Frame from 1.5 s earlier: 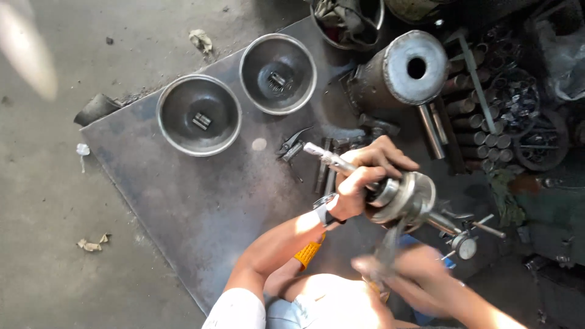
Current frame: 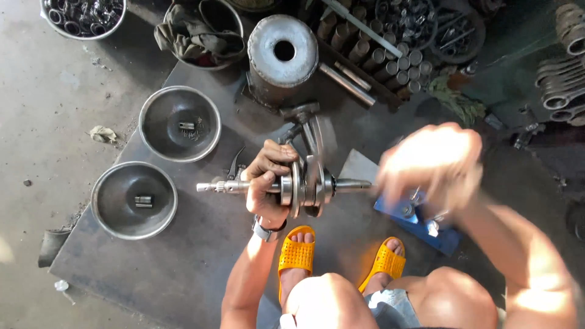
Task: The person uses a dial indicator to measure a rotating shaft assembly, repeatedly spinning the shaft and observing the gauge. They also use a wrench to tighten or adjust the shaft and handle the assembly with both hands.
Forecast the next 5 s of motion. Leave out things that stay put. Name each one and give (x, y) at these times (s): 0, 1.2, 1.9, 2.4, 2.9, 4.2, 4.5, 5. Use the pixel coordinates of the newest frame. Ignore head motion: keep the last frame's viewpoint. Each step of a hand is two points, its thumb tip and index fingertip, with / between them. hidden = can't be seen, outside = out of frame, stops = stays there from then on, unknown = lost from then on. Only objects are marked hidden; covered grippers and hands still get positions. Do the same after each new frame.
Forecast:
steel crankshaft with connecting rod: (306, 187) (299, 101) (288, 44) (294, 47) stops
dial indicator on stand: (425, 173) (425, 173) (425, 173) (425, 173) (415, 169) (446, 137) (454, 144) (454, 144)
left hand: (271, 177)/(288, 175) (262, 148)/(257, 131) (246, 232)/(251, 228) (343, 191)/(341, 193) (410, 154)/(412, 146) (407, 142)/(411, 138) (410, 138)/(404, 143) (368, 195)/(382, 167)
right hand: (369, 177)/(358, 172) (298, 76)/(306, 80) (298, 68)/(306, 32) (451, 229)/(449, 221) (462, 281)/(456, 276) (440, 260)/(431, 254) (442, 261)/(433, 256) (388, 253)/(384, 252)

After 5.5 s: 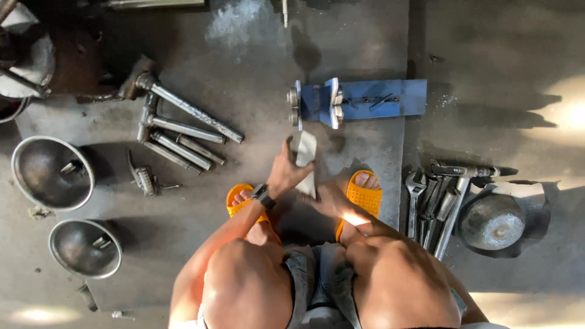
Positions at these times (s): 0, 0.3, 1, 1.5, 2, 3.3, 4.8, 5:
steel crankshaft with connecting rod: (5, 37) (5, 37) (5, 37) (5, 37) (5, 37) (5, 37) outside outside
blue truing stand with rollers: (355, 101) (355, 101) (353, 98) (331, 52) stops
whitish plastic sheet piece: (306, 164) (313, 105) (310, 102) (287, 57) (272, 89) stops
short steel piston pin: (99, 241) (99, 241) (99, 241) (99, 241) (99, 241) (213, 101) outside outside
left hand: (315, 162)/(291, 137) (309, 139)/(289, 120) (297, 113)/(289, 86) (275, 70)/(260, 39) (135, 240)/(131, 239) (15, 183)/(21, 171) outside outside
right hand: (297, 197)/(314, 202) (312, 143)/(314, 158) (369, 119)/(362, 77) (347, 79)/(341, 36) (359, 147)/(353, 142) (140, 140)/(144, 141) outside outside

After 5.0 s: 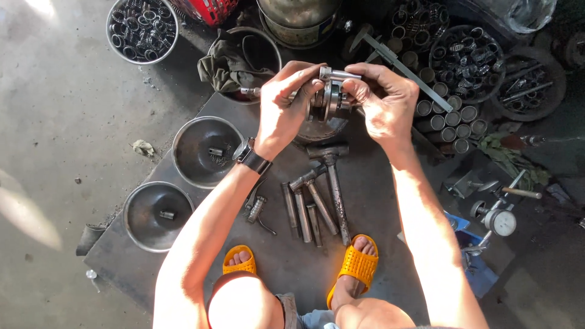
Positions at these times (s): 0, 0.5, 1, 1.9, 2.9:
steel crankshaft with connecting rod: (325, 99) (329, 100) (321, 98) (318, 86) (312, 90)
short steel piston pin: (343, 75) (345, 76) (340, 75) (335, 61) (336, 73)
left hand: (321, 81)/(325, 67) (321, 81)/(326, 71) (318, 75)/(325, 64) (317, 85)/(330, 71) (328, 102)/(331, 75)
right hand: (344, 82)/(349, 69) (345, 85)/(349, 71) (333, 86)/(342, 77) (325, 77)/(316, 31) (311, 89)/(302, 55)

